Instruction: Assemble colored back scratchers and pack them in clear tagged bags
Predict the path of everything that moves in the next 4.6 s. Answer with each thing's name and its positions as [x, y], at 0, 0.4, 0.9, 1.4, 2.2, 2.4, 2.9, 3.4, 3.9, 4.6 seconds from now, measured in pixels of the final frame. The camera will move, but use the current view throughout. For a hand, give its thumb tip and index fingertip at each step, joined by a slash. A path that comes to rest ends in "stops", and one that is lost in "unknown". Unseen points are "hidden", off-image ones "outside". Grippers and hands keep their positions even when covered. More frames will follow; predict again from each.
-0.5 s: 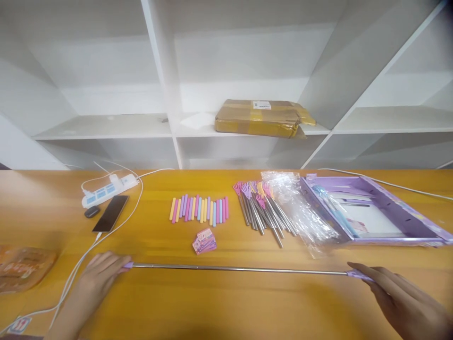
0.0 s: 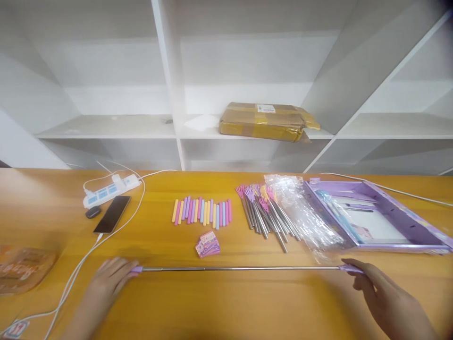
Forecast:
purple telescopic back scratcher: [241, 268] [226, 274] [219, 279] [212, 283] [240, 265] [246, 269] [253, 267] [229, 272] [225, 278] [222, 278]
left hand: [135, 272]/[138, 264] [202, 278]/[201, 278] [203, 279]/[200, 277] [194, 286]/[197, 283] [133, 270]/[137, 261] [135, 272]/[143, 263] [139, 274]/[149, 267] [210, 281]/[214, 276] [206, 282]/[210, 280] [203, 285]/[204, 284]
right hand: [359, 278]/[348, 264] [276, 277]/[258, 264] [257, 285]/[242, 279] [246, 279]/[238, 281] [372, 281]/[360, 271] [387, 283]/[373, 271] [397, 278]/[379, 268] [262, 275]/[252, 268] [256, 276]/[246, 272] [270, 273]/[261, 268]

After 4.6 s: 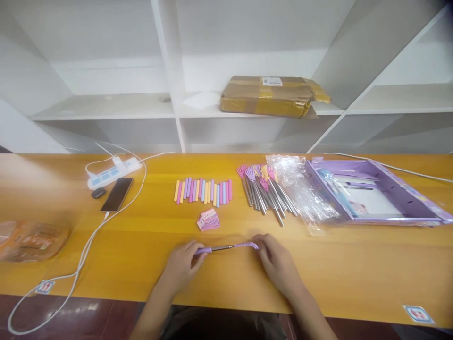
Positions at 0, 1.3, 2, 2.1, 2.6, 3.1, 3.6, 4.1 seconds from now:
purple telescopic back scratcher: [221, 247] [222, 245] [207, 210] [201, 206] [225, 215] [254, 205] [228, 217] [230, 213]
clear plastic bag: hidden [367, 193] [227, 215] [219, 201] [233, 250] [171, 212] [157, 202] [181, 206]
left hand: [204, 254]/[204, 253] [202, 259]/[214, 250] [211, 218]/[215, 217] [204, 214]/[208, 213] [220, 227]/[228, 240] [189, 201]/[193, 212] [183, 204]/[188, 205] [187, 202]/[184, 202]
right hand: [265, 242]/[257, 239] [373, 197]/[368, 197] [219, 237]/[211, 233] [243, 234]/[236, 235] [222, 218]/[225, 216] [254, 203]/[248, 199] [233, 219]/[228, 219] [234, 216]/[230, 216]

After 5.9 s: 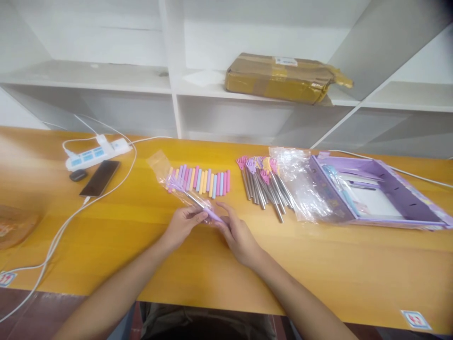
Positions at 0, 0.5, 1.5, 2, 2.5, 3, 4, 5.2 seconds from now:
purple telescopic back scratcher: [197, 201] [183, 197] [187, 195] [195, 198] [198, 198] [196, 198] [194, 195] [190, 252]
clear plastic bag: [183, 189] [167, 189] [184, 191] [193, 195] [196, 195] [195, 196] [191, 188] [191, 248]
left hand: [207, 213]/[211, 212] [182, 190]/[188, 195] [202, 209]/[202, 215] [209, 216]/[210, 213] [211, 220]/[212, 217] [211, 217]/[213, 213] [213, 231]/[215, 217] [190, 196]/[192, 197]
right hand: [216, 221]/[215, 204] [222, 218]/[221, 220] [220, 224]/[214, 222] [217, 238]/[211, 237] [212, 239]/[209, 234] [216, 238]/[210, 238] [214, 226]/[215, 223] [210, 209]/[203, 197]

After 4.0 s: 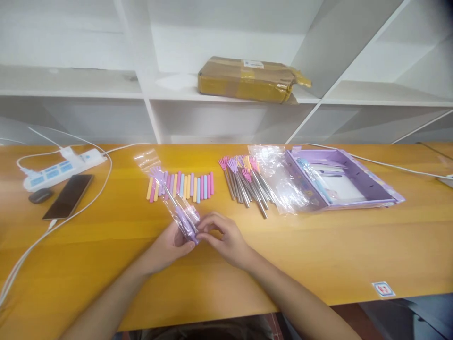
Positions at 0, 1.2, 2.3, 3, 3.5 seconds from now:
purple telescopic back scratcher: [175, 205] [176, 266] [174, 278] [169, 290] [177, 295]
clear plastic bag: [171, 198] [177, 261] [175, 271] [171, 280] [180, 283]
pink printed tag card: hidden hidden [199, 207] [186, 232] [208, 203]
left hand: [197, 241]/[199, 225] [172, 205]/[175, 206] [177, 209]/[166, 214] [183, 212]/[179, 207] [200, 229]/[196, 213]
right hand: [198, 236]/[199, 232] [195, 216]/[187, 205] [200, 210]/[201, 212] [199, 232]/[193, 233] [209, 210]/[213, 215]

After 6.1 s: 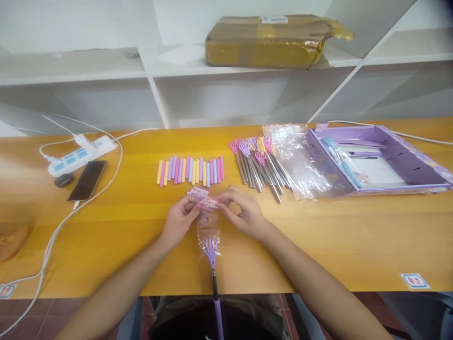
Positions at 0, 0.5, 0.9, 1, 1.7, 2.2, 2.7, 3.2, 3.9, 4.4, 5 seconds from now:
pink printed tag card: [208, 204] [208, 211] [208, 212] [208, 213] [206, 217] [205, 219] [202, 221] [202, 223] [209, 220] [205, 225] [214, 225]
left hand: [204, 204]/[203, 207] [202, 202]/[201, 209] [203, 202]/[205, 207] [203, 202]/[204, 208] [202, 202]/[203, 207] [200, 200]/[203, 205] [199, 198]/[202, 201] [199, 198]/[204, 203] [198, 198]/[209, 211] [209, 215]/[214, 209] [217, 231]/[221, 216]
right hand: [220, 204]/[214, 201] [217, 208]/[210, 206] [217, 209]/[210, 207] [216, 211]/[209, 208] [216, 213]/[205, 211] [213, 215]/[203, 212] [212, 215]/[203, 214] [213, 220]/[200, 214] [213, 212]/[213, 213] [215, 225]/[213, 228] [224, 233]/[208, 211]

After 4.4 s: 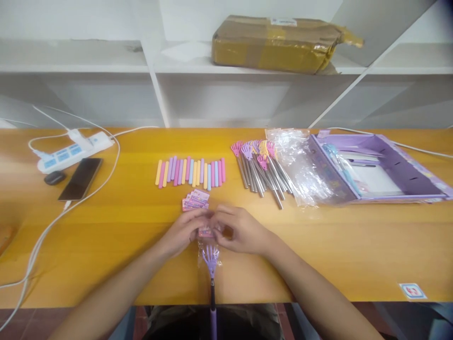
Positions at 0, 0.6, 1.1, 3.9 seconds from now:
purple telescopic back scratcher: [213, 297] [217, 298] [220, 334] hidden
clear plastic bag: [212, 283] [217, 288] [222, 320] hidden
pink printed tag card: [207, 230] [215, 230] [222, 251] hidden
black smartphone: [80, 178] [80, 178] [80, 178] outside
left hand: [212, 220]/[216, 214] [219, 238]/[223, 221] [223, 268]/[227, 247] outside
right hand: [217, 231]/[215, 234] [226, 239]/[210, 215] outside/[213, 310] [281, 238]/[276, 244]

